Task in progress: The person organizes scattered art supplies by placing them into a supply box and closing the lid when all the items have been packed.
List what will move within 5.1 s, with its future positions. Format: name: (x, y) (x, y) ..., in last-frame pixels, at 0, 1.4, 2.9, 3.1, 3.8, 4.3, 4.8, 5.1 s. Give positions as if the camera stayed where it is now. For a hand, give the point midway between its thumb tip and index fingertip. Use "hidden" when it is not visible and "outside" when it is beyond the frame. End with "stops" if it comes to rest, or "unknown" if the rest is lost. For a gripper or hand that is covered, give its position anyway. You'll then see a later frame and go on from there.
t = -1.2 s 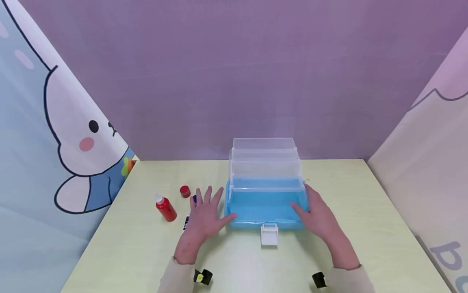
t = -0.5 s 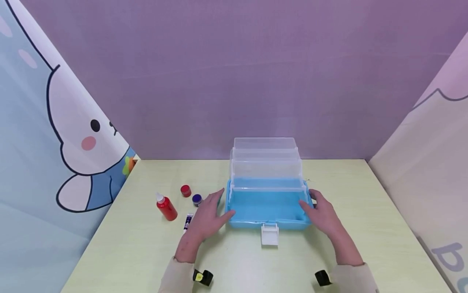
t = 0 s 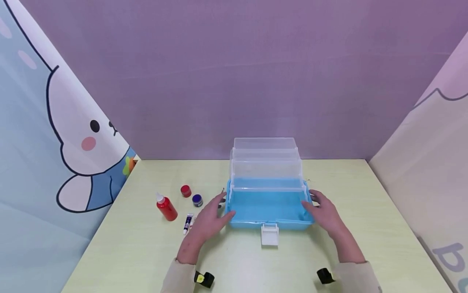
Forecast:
red squeeze bottle: (167, 208) (167, 208) (167, 208) (167, 208) (167, 209) (166, 208) (171, 204) (179, 200)
left hand: (228, 202) (224, 202) (161, 212) (162, 211) (169, 208) (168, 209) (170, 208) (177, 204)

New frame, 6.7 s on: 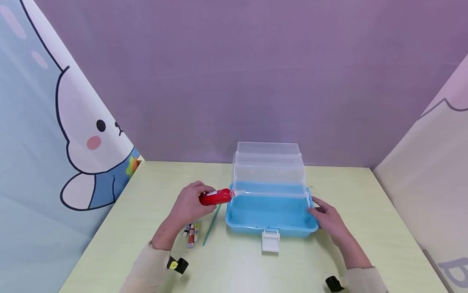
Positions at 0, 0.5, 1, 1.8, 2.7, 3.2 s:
red squeeze bottle: (218, 197) (230, 200) (240, 205) (251, 204) (259, 204) (262, 212)
left hand: (213, 201) (224, 204) (234, 207) (244, 206) (252, 205) (250, 200)

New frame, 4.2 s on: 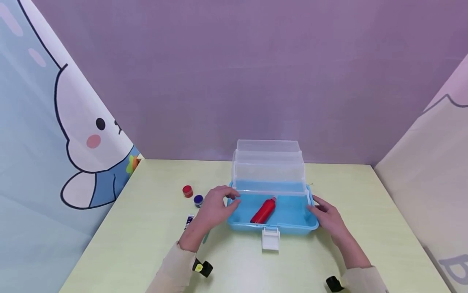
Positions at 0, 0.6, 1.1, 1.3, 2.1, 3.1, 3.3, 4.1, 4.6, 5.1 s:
left hand: (238, 200) (227, 200) (213, 202) (206, 204) (189, 204) (183, 194) (182, 193) (179, 206) (182, 222) (183, 231)

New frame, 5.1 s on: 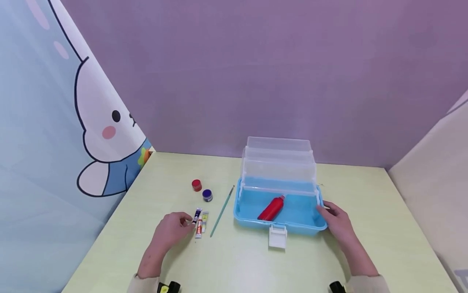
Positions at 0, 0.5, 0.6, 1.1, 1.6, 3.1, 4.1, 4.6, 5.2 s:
dark purple paint tube: (196, 216) (197, 217) (196, 218) (195, 217) (192, 215) (192, 191) (217, 174) (231, 169) (240, 169)
left hand: (191, 224) (190, 225) (189, 225) (188, 223) (183, 220) (183, 194) (209, 176) (223, 170) (232, 169)

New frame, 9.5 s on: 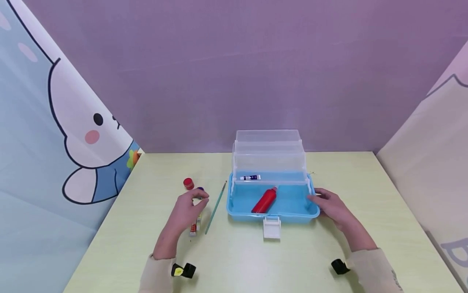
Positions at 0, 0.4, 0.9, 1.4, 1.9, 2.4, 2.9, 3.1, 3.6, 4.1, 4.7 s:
orange-red paint tube: (193, 229) (193, 229) (193, 229) (193, 229) (197, 225) (201, 222) (203, 223) (203, 222) (204, 217) (208, 205) (216, 199)
left hand: (207, 199) (199, 201) (194, 206) (193, 216) (192, 218) (192, 221) (193, 221) (193, 220) (195, 215) (198, 205) (207, 199)

